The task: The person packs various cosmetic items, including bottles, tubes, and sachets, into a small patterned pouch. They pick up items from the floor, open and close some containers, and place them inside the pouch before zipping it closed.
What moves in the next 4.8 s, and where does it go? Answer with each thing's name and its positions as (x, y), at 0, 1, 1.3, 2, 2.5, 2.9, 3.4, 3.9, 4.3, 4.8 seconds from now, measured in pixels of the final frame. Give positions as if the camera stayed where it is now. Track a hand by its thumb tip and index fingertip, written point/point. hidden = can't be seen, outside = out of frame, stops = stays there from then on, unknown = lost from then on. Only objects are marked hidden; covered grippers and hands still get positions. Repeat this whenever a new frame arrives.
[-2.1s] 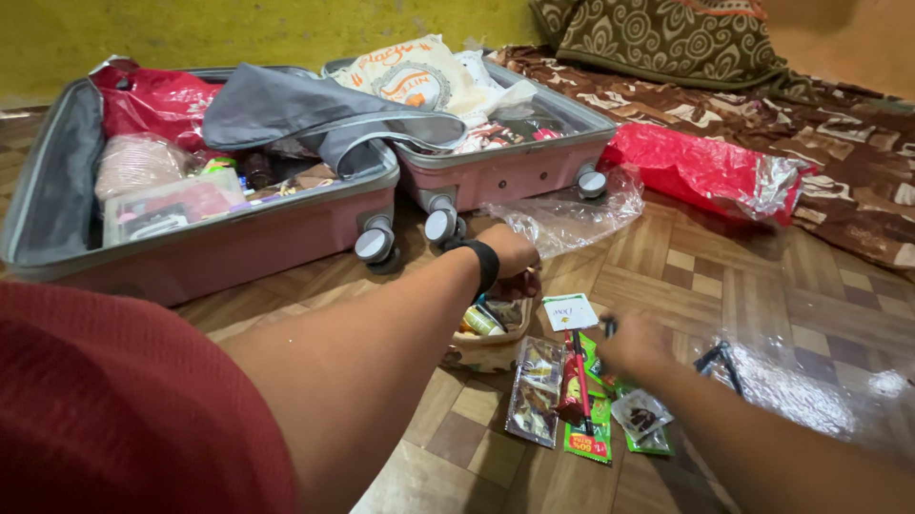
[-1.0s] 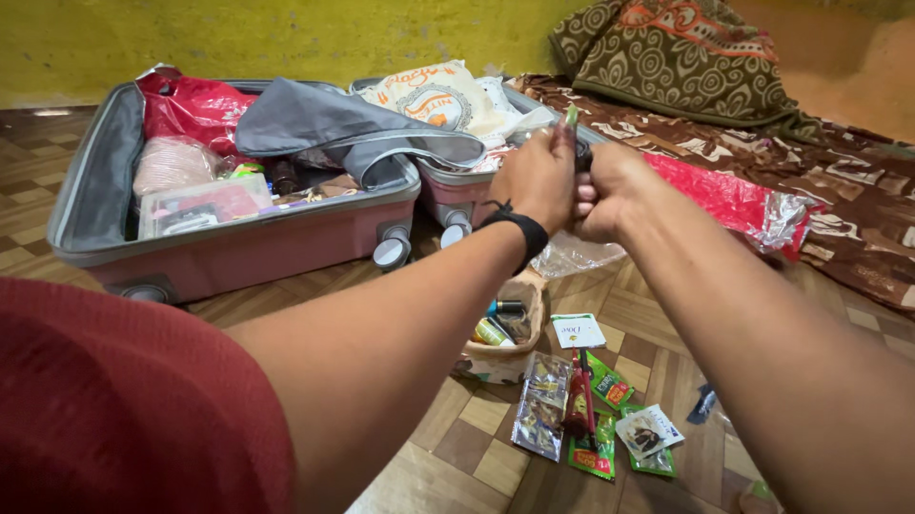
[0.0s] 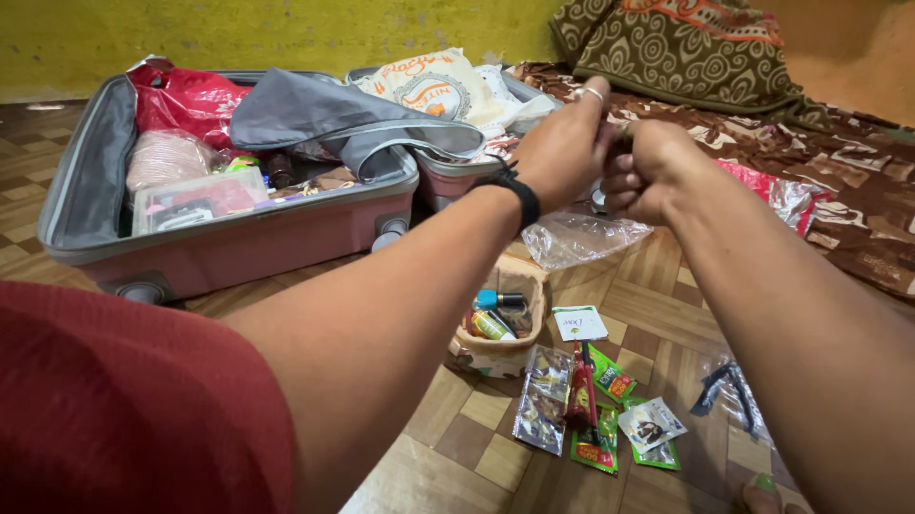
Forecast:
dark nail polish bottle with black cap: (618, 140) (576, 140) (556, 146) (547, 136) (558, 210) (525, 296) (516, 320) (510, 319) (516, 324) (515, 328)
left hand: (607, 123)/(600, 103) (552, 144)/(553, 160) (558, 142)/(558, 158) (522, 132)/(536, 158) (533, 191)/(532, 194) (502, 244)/(503, 250) (500, 260)/(516, 248) (510, 261)/(509, 259) (507, 263)/(492, 266) (515, 268)/(511, 266)
right hand: (611, 140)/(622, 146) (596, 112)/(573, 93) (581, 92)/(561, 86) (573, 98)/(554, 128) (564, 203)/(563, 212) (536, 283)/(543, 294) (526, 292)/(539, 292) (513, 295)/(534, 279) (523, 322)/(533, 325) (525, 328)/(530, 329)

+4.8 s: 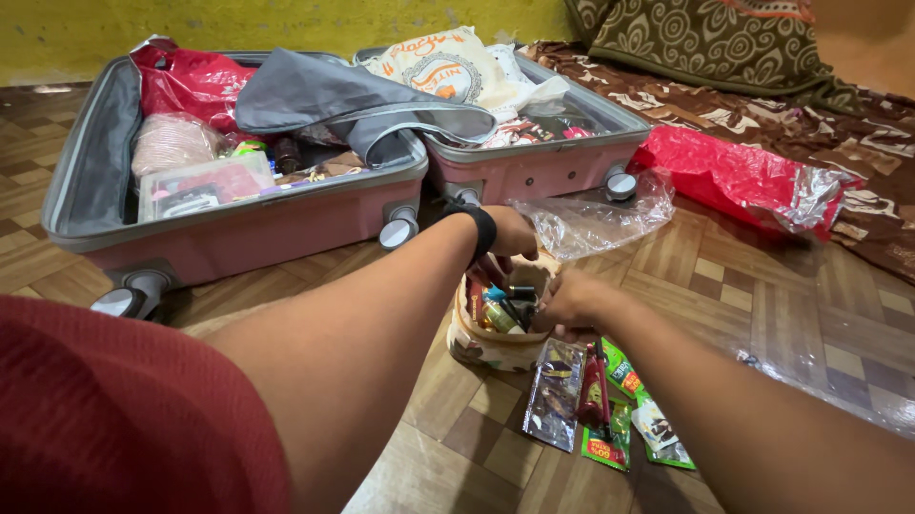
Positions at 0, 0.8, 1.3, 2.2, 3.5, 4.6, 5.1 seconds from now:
red cosmetic tube and thin pencil: (595, 390) (595, 390) (596, 384) (499, 293) (493, 296) (503, 306) (503, 306)
green shampoo sachet: (668, 450) (668, 450) (668, 450) (668, 450) hidden (662, 442) (577, 270)
white sachet with dark picture: (655, 424) (655, 424) (655, 424) hidden hidden (660, 422) (628, 270)
left hand: (532, 253)/(528, 251) (566, 256)/(555, 263) (578, 263)/(567, 270) (492, 268)/(484, 286) (486, 298)/(470, 303) (576, 280)/(574, 290) (565, 271)/(560, 282)
right hand: (541, 315)/(546, 315) (539, 317)/(550, 310) (588, 361)/(612, 346) (517, 306)/(518, 294) (520, 297)/(505, 283) (641, 413)/(655, 398) (604, 258)/(604, 255)

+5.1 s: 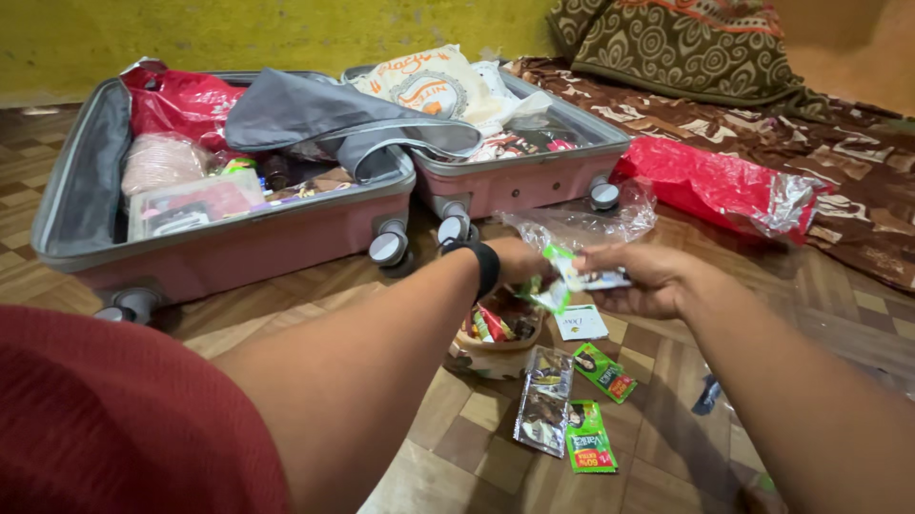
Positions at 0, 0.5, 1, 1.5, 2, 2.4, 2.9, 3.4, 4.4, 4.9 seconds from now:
green shampoo sachet: (555, 280) (512, 229) (511, 212) (484, 172) (490, 198) (488, 189) (506, 193) (510, 173) (521, 181) (500, 190)
white sachet with dark picture: (600, 278) (588, 246) (546, 211) (545, 187) (539, 199) (528, 208) (542, 190) (554, 188) (553, 198) (540, 179)
left hand: (547, 281)/(543, 292) (514, 224)/(510, 230) (510, 201)/(498, 222) (491, 130)/(492, 184) (498, 178)/(513, 192) (503, 177)/(498, 205) (506, 164)/(514, 176) (513, 158)/(518, 178) (509, 147)/(516, 165) (505, 155)/(507, 158)
right hand: (584, 267)/(584, 264) (591, 235)/(587, 237) (555, 214)/(551, 223) (545, 181)/(537, 184) (542, 196)/(543, 186) (543, 196)/(535, 197) (546, 187)/(545, 198) (546, 163)/(546, 181) (544, 178)/(548, 176) (550, 164)/(557, 159)

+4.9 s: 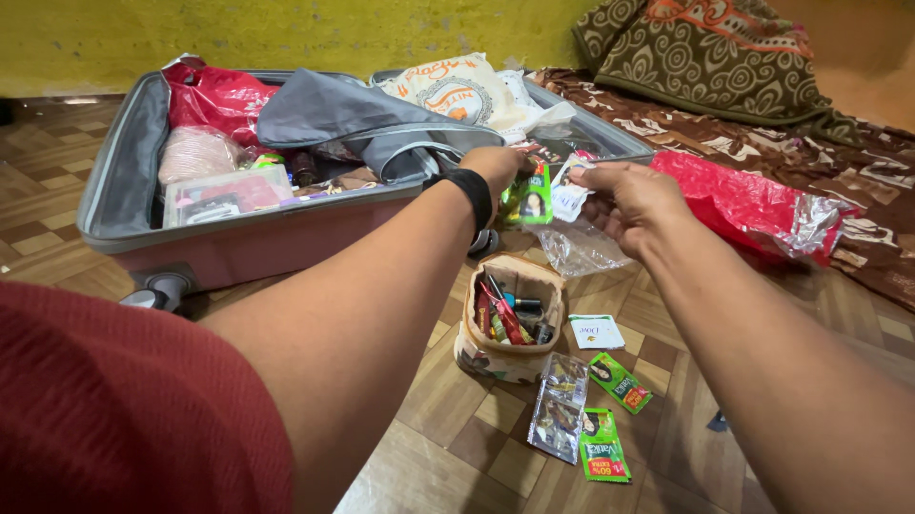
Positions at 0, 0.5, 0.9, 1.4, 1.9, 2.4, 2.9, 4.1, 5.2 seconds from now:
green shampoo sachet: (529, 196) (526, 210) (520, 224) (532, 204) (525, 196) (517, 204) (529, 212) (516, 277) (508, 320)
white sachet with dark picture: (570, 187) (566, 194) (564, 198) (569, 193) (563, 192) (561, 211) (570, 224) (558, 278) (534, 319)
left hand: (534, 162)/(535, 165) (533, 187)/(528, 195) (537, 195)/(528, 199) (545, 175)/(541, 179) (545, 170)/(537, 170) (511, 182)/(514, 187) (526, 197)/(536, 195) (519, 270)/(505, 255) (499, 309)/(504, 299)
right hand: (580, 173)/(586, 168) (564, 194)/(565, 186) (564, 202)/(572, 185) (567, 182)/(568, 172) (565, 186)/(561, 186) (565, 216)/(564, 216) (575, 224)/(586, 203) (576, 280)/(571, 256) (546, 335)/(544, 303)

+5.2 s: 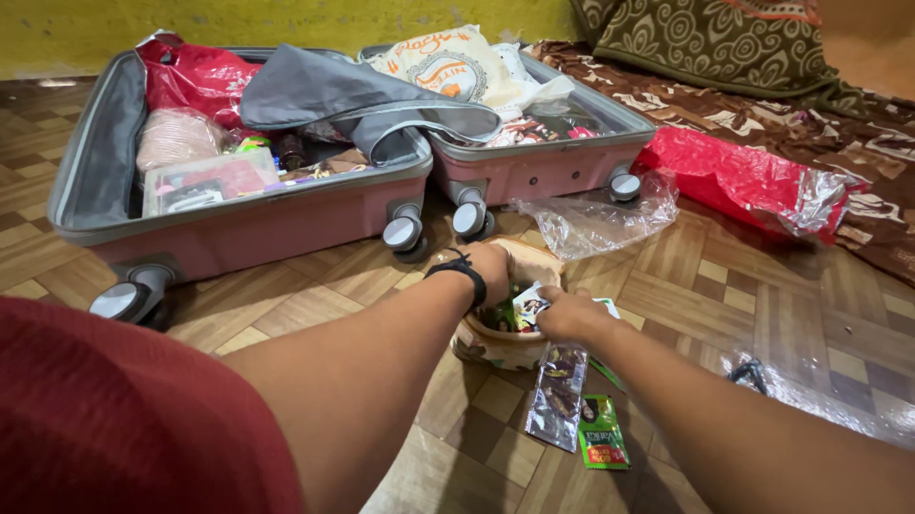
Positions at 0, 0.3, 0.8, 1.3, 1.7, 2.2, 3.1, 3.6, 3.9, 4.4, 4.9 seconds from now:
green shampoo sachet: (503, 308) (510, 300) (520, 263) (520, 289) (519, 300) (514, 289) stops
white Dove sachet strip: (605, 308) (605, 308) (605, 308) (605, 308) (605, 308) (581, 326) (611, 217) (605, 187) (570, 147) (547, 151) (571, 137)
left hand: (496, 295)/(501, 284) (506, 281)/(509, 266) (506, 251)/(499, 256) (510, 280)/(496, 284) (528, 295)/(509, 286) (572, 276)/(559, 277) (583, 168)/(564, 185) (589, 147)/(574, 150) (548, 104)/(533, 119) (505, 95)/(484, 114) (517, 112)/(522, 128)
right hand: (544, 320)/(542, 288) (543, 318)/(544, 287) (552, 266)/(555, 254) (548, 300)/(528, 276) (538, 308)/(530, 281) (581, 343)/(585, 321) (633, 178)/(621, 177) (624, 127)/(591, 144) (565, 130)/(555, 147) (536, 138)/(534, 161) (596, 139)/(592, 143)

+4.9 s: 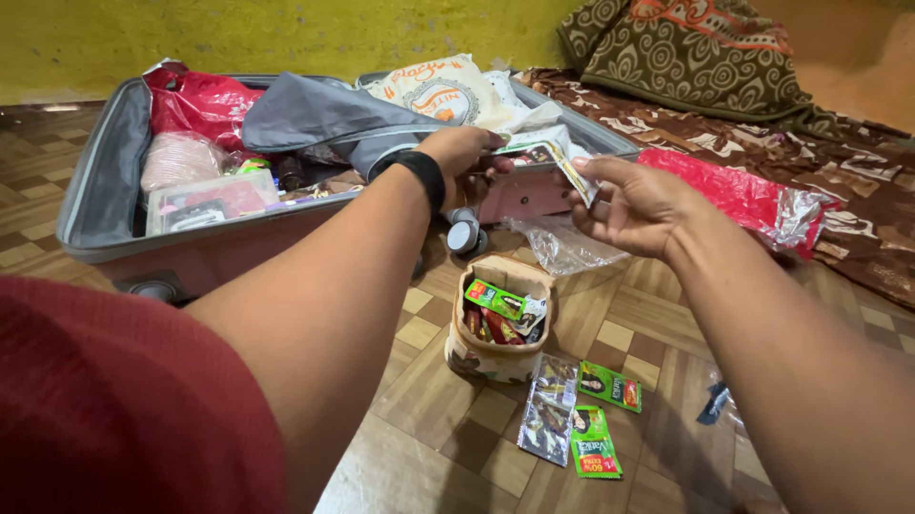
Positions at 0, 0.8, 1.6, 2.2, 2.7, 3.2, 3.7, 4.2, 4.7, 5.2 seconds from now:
white Dove sachet strip: (550, 160) (520, 282) (484, 321) stops
silver foil sachet strip: (549, 408) (549, 408) (549, 408) (549, 408) (549, 408) (549, 408) (545, 415) (577, 283) (543, 254) (548, 245)
left hand: (504, 135)/(509, 150) (479, 271)/(472, 283) (465, 328)/(452, 342) (471, 306)/(449, 327) (475, 331)/(459, 332) (504, 271)/(487, 226) (514, 275)/(495, 246) (560, 244)/(558, 248) (535, 255)/(531, 258) (530, 242)/(532, 240)
right hand: (577, 160)/(574, 164) (540, 279)/(535, 256) (489, 332)/(508, 307) (499, 309)/(497, 289) (465, 333)/(485, 333) (565, 324)/(565, 309) (554, 405)/(568, 368) (577, 260)/(572, 255) (581, 234)/(581, 223) (572, 236)/(571, 224)

